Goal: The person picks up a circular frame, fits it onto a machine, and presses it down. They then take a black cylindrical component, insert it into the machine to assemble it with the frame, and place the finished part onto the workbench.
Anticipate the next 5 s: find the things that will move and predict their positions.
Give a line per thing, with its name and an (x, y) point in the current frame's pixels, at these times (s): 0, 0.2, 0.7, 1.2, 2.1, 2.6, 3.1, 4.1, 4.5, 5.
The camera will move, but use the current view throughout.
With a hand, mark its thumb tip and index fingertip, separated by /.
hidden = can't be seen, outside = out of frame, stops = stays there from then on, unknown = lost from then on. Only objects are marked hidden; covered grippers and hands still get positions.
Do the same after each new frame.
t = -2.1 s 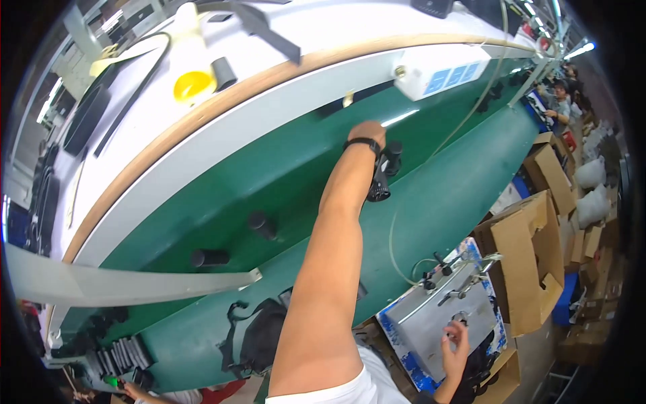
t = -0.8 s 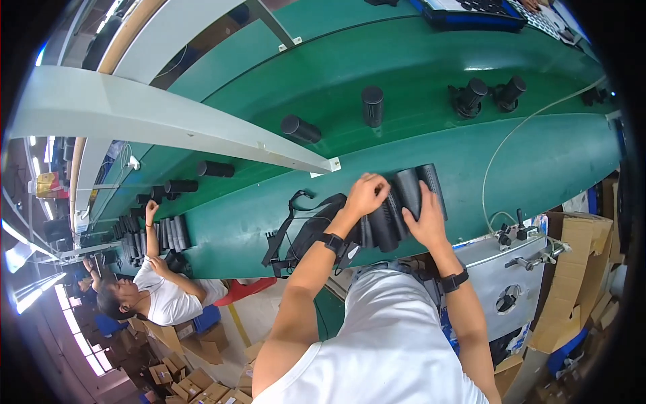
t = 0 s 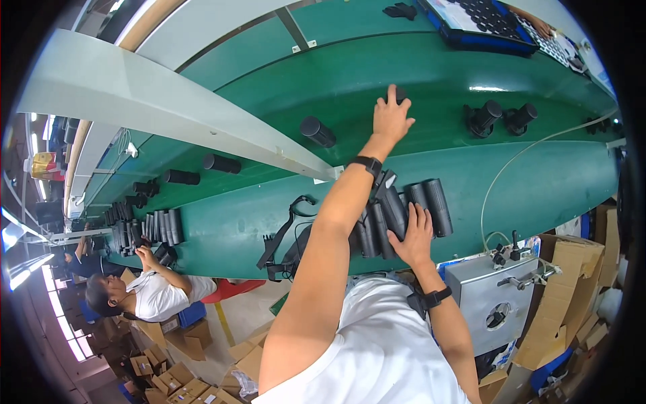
black cylindrical tube: (399, 99) (386, 115) (355, 178) (340, 227) (346, 212) stops
black cylindrical tube: (318, 131) (318, 131) (318, 131) (318, 131) (365, 219) (380, 229) stops
black circular frame: hidden hidden hidden hidden hidden hidden (459, 382) (485, 370) (485, 354) (491, 332)
left hand: (410, 125)/(406, 106) (403, 116)/(392, 99) (392, 132)/(385, 130) (354, 198)/(349, 190) (375, 181)/(366, 181) (384, 196)/(381, 186) (394, 295)/(396, 291) (470, 351)/(474, 341) (484, 332)/(482, 326) (478, 323)/(491, 311)
right hand: (394, 233)/(415, 204) (402, 237)/(419, 211) (448, 235)/(450, 223) (443, 240)/(443, 229) (448, 254)/(448, 244) (468, 295)/(474, 283) (459, 374)/(461, 376) (472, 367)/(487, 364) (473, 342)/(485, 332) (479, 326)/(492, 321)

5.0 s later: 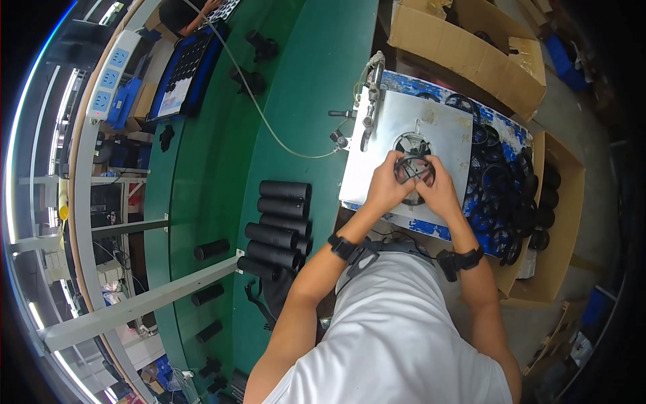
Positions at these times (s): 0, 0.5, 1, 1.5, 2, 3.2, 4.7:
black cylindrical tube: (212, 249) (212, 249) (212, 249) (212, 249) (212, 249) (237, 222) (424, 146)
black circular frame: (414, 173) (418, 151) (417, 151) (416, 151) (416, 149) (410, 151) (410, 151)
left hand: (413, 181)/(404, 160) (410, 145)/(412, 123) (342, 124)/(337, 118) (328, 97)/(322, 92) (414, 177)/(408, 166) (220, 219)/(217, 210) (396, 188)/(405, 185)
right hand: (419, 181)/(423, 160) (419, 158)/(429, 131) (412, 174)/(435, 134) (415, 172)/(433, 135) (430, 143)/(430, 133) (411, 168)/(407, 163) (414, 156)/(425, 130)

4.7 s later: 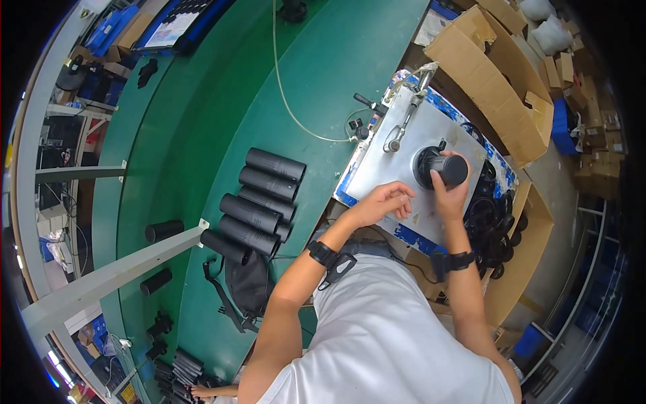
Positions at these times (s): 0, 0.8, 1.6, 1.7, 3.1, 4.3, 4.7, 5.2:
black cylindrical tube: (443, 167) (448, 166) (451, 163) (452, 162) (237, 109) (257, 131) stops
black circular frame: (430, 167) (430, 167) (434, 164) (434, 164) (228, 123) (258, 133) stops
black circular frame: hidden hidden hidden hidden (500, 219) (436, 198) (431, 175) (430, 161)
left hand: (405, 198)/(413, 197) (403, 204)/(410, 204) (367, 104)/(358, 105) (365, 105)/(355, 105) (230, 102)/(212, 82) (430, 199)/(424, 190) (425, 182)/(425, 161) (418, 159)/(425, 138)
right hand: (432, 173)/(450, 153) (437, 171)/(450, 154) (439, 171)/(452, 154) (439, 170)/(451, 154) (492, 219)/(496, 213) (436, 207)/(441, 196) (432, 184)/(436, 176) (433, 165)/(444, 144)

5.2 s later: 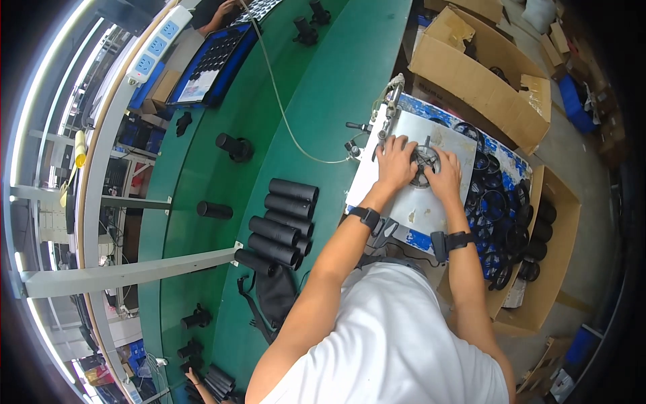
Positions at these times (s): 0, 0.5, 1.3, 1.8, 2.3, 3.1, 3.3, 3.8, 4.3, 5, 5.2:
black circular frame: (424, 164) (420, 165) (422, 168) (424, 182) (426, 166) stops
left hand: (411, 164)/(414, 144) (412, 169)/(407, 148) (413, 175)/(410, 152) (420, 188)/(420, 159) (413, 166)/(416, 145) (413, 170)/(421, 159) stops
right hand: (428, 168)/(434, 146) (429, 171)/(425, 146) (426, 177)/(431, 150) (426, 189)/(431, 163) (429, 169)/(434, 151) (436, 175)/(437, 153) stops

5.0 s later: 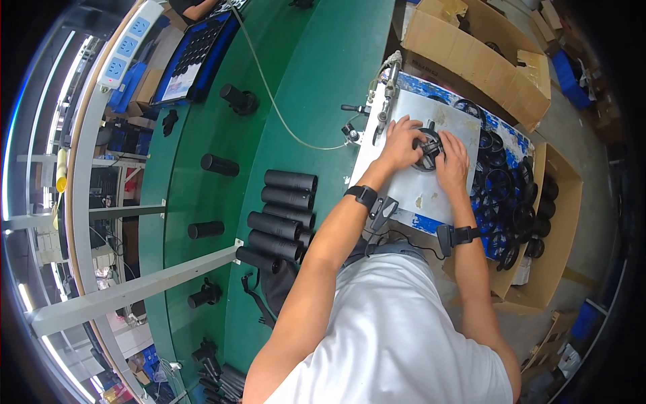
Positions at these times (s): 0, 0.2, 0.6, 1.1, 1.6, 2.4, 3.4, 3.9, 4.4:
black cylindrical tube: (219, 165) (219, 165) (219, 165) (219, 165) (219, 165) (219, 165) (224, 136) (358, 184) (442, 161)
black valve lever: (349, 108) (349, 108) (349, 108) (349, 108) (364, 106) (350, 108) stops
left hand: (417, 152)/(423, 140) (417, 155)/(420, 143) (417, 155)/(420, 130) (416, 164)/(413, 133) (356, 94)/(355, 102) (435, 172)/(429, 160) (238, 133)/(224, 125) (350, 162)/(357, 119) (394, 170)/(413, 182)
right hand: (443, 155)/(442, 133) (441, 155)/(440, 133) (428, 160)/(442, 134) (418, 171)/(441, 132) (422, 169)/(440, 133) (440, 143)/(450, 138) (462, 160)/(462, 162) (395, 162)/(361, 168) (468, 171)/(466, 131)

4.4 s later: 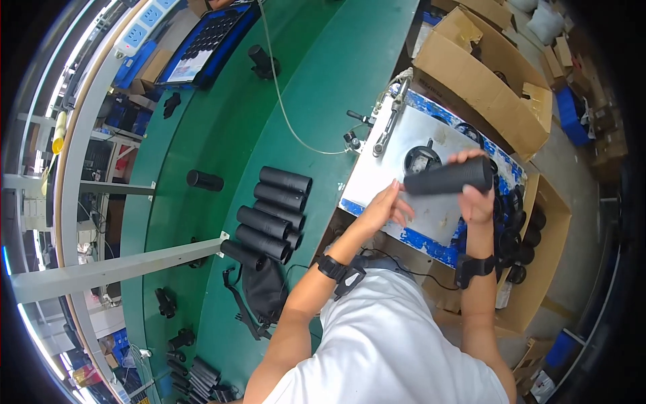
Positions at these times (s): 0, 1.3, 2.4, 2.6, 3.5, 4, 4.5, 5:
black cylindrical tube: (448, 178) (443, 169) (284, 117) (237, 111) (239, 104) stops
black circular frame: (423, 163) (423, 163) (290, 135) (244, 125) (247, 111) stops
black circular frame: hidden hidden hidden hidden (477, 262) (464, 251) (420, 223) (427, 210)
left hand: (394, 182)/(410, 196) (357, 132)/(358, 124) (307, 131)/(280, 104) (252, 103)/(234, 98) (343, 192)/(347, 180) (410, 239)/(420, 221) (416, 198)/(423, 196) (415, 197)/(418, 186)
right hand: (467, 191)/(470, 153) (433, 162)/(440, 153) (329, 186)/(356, 126) (422, 200)/(432, 179) (462, 253)/(464, 259) (466, 264)/(470, 260) (436, 240)/(454, 220) (427, 213)/(432, 207)

